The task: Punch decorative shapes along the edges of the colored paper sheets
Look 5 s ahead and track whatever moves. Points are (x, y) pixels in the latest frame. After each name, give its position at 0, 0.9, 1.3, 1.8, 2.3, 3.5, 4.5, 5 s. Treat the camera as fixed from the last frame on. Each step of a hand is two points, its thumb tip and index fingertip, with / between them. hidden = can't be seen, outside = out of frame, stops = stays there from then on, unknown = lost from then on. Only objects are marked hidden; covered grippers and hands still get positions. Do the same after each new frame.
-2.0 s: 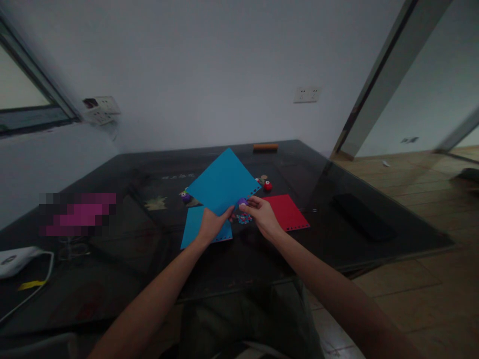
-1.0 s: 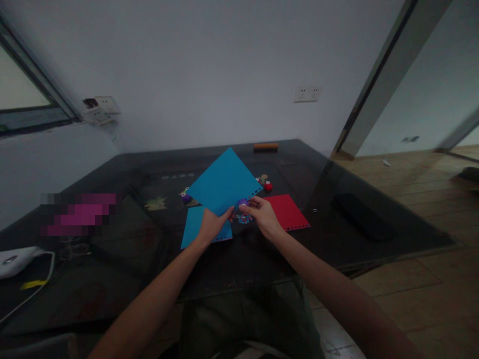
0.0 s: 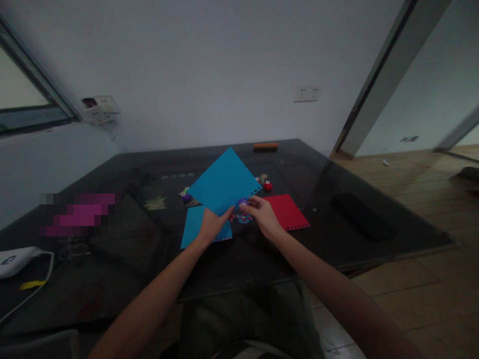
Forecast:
blue paper sheet: (224, 182) (232, 186) (235, 183) (235, 186) (237, 185) (222, 178) (228, 180) (229, 181)
purple craft punch: (242, 205) (241, 212) (243, 209) (241, 213) (239, 215) (271, 174) (271, 178) (272, 180)
left hand: (234, 206)/(232, 214) (233, 209)/(231, 212) (233, 207)/(232, 216) (235, 210)/(234, 215) (234, 208)/(232, 217) (224, 199)/(225, 207) (227, 201)/(228, 210) (228, 203)/(229, 211)
right hand: (239, 206)/(244, 203) (248, 210)/(245, 207) (249, 203)/(248, 204) (244, 217)/(244, 211) (242, 220)/(240, 211) (268, 176)/(268, 172) (271, 181)/(270, 178) (276, 182)/(274, 178)

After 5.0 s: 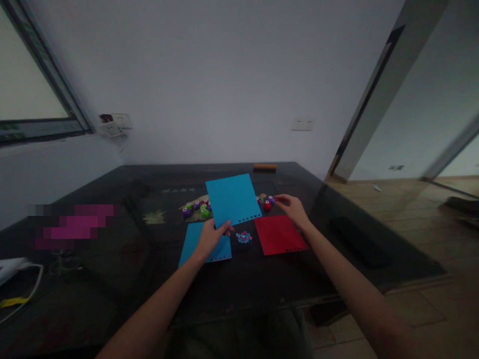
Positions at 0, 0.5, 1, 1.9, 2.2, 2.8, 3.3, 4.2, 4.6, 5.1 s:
blue paper sheet: (233, 199) (251, 212) (255, 214) (282, 224) (283, 229) (283, 232) stops
left hand: (230, 221)/(230, 229) (243, 232)/(241, 238) (234, 224)/(233, 228) (261, 225)/(264, 224) (261, 230)/(261, 226) (262, 234)/(260, 231) (270, 246)/(271, 240) (270, 245)/(272, 236) (273, 248)/(275, 238) (274, 257)/(277, 241)
right hand: (276, 202)/(274, 199) (271, 218)/(269, 217) (273, 218)/(273, 214) (293, 218)/(293, 212) (293, 224)/(292, 216) (293, 226)/(291, 218) (289, 227)/(290, 219) (293, 224)/(293, 218) (294, 220)/(293, 217) (294, 219)/(293, 217)

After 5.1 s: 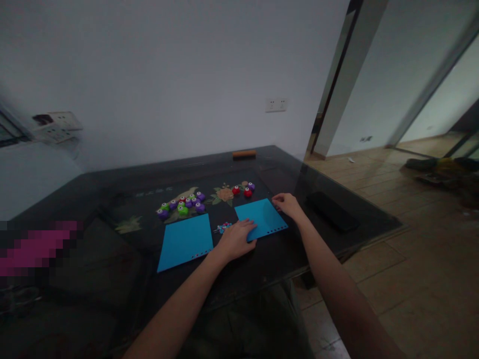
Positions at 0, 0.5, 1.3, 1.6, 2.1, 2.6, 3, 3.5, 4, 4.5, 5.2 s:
left hand: (255, 242)/(258, 226) (253, 241)/(257, 228) (252, 240)/(258, 228) (251, 232)/(255, 217) (174, 217)/(177, 211) (177, 225)/(180, 220) (184, 235)/(180, 219) (184, 236)/(181, 220) (184, 236)/(183, 219) (183, 234)/(181, 220) (170, 212)/(168, 210)
right hand: (273, 202)/(272, 200) (273, 202)/(272, 201) (274, 202)/(272, 202) (274, 201)/(272, 201) (273, 195)/(270, 197) (215, 204)/(213, 204) (195, 232)/(200, 215) (196, 232)/(200, 216) (196, 232)/(199, 215) (198, 229)/(198, 214) (196, 225)/(202, 226)

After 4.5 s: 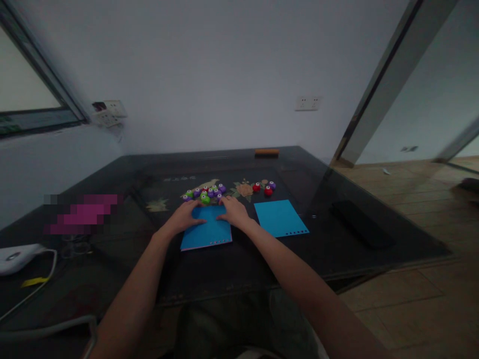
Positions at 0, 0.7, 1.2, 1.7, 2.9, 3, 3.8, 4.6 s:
blue paper sheet: (207, 226) (204, 220) (215, 198) (218, 195) (217, 191) (217, 192) (243, 183) (247, 185)
left hand: (204, 220)/(204, 208) (197, 199)/(193, 196) (205, 203)/(206, 201) (208, 201)/(209, 201) (207, 200)/(208, 199) (207, 200)/(208, 199) (178, 200)/(180, 197) (195, 191)/(188, 192)
right hand: (218, 219)/(220, 204) (218, 215)/(223, 216) (228, 195)/(228, 194) (226, 202)/(225, 193) (226, 202)/(224, 193) (226, 202)/(225, 192) (248, 194)/(249, 186) (252, 197)/(252, 190)

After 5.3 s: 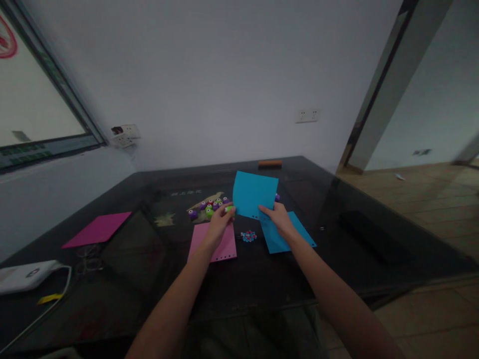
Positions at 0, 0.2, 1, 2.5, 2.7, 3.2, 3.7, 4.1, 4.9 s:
green craft punch: (229, 209) (235, 214) (243, 216) stops
left hand: (236, 208)/(235, 204) (236, 212)/(237, 212) (247, 219)/(245, 215) (247, 219)/(245, 218) stops
right hand: (258, 205)/(259, 202) (260, 204)/(260, 202) (261, 199)/(261, 197) (251, 210)/(254, 203) stops

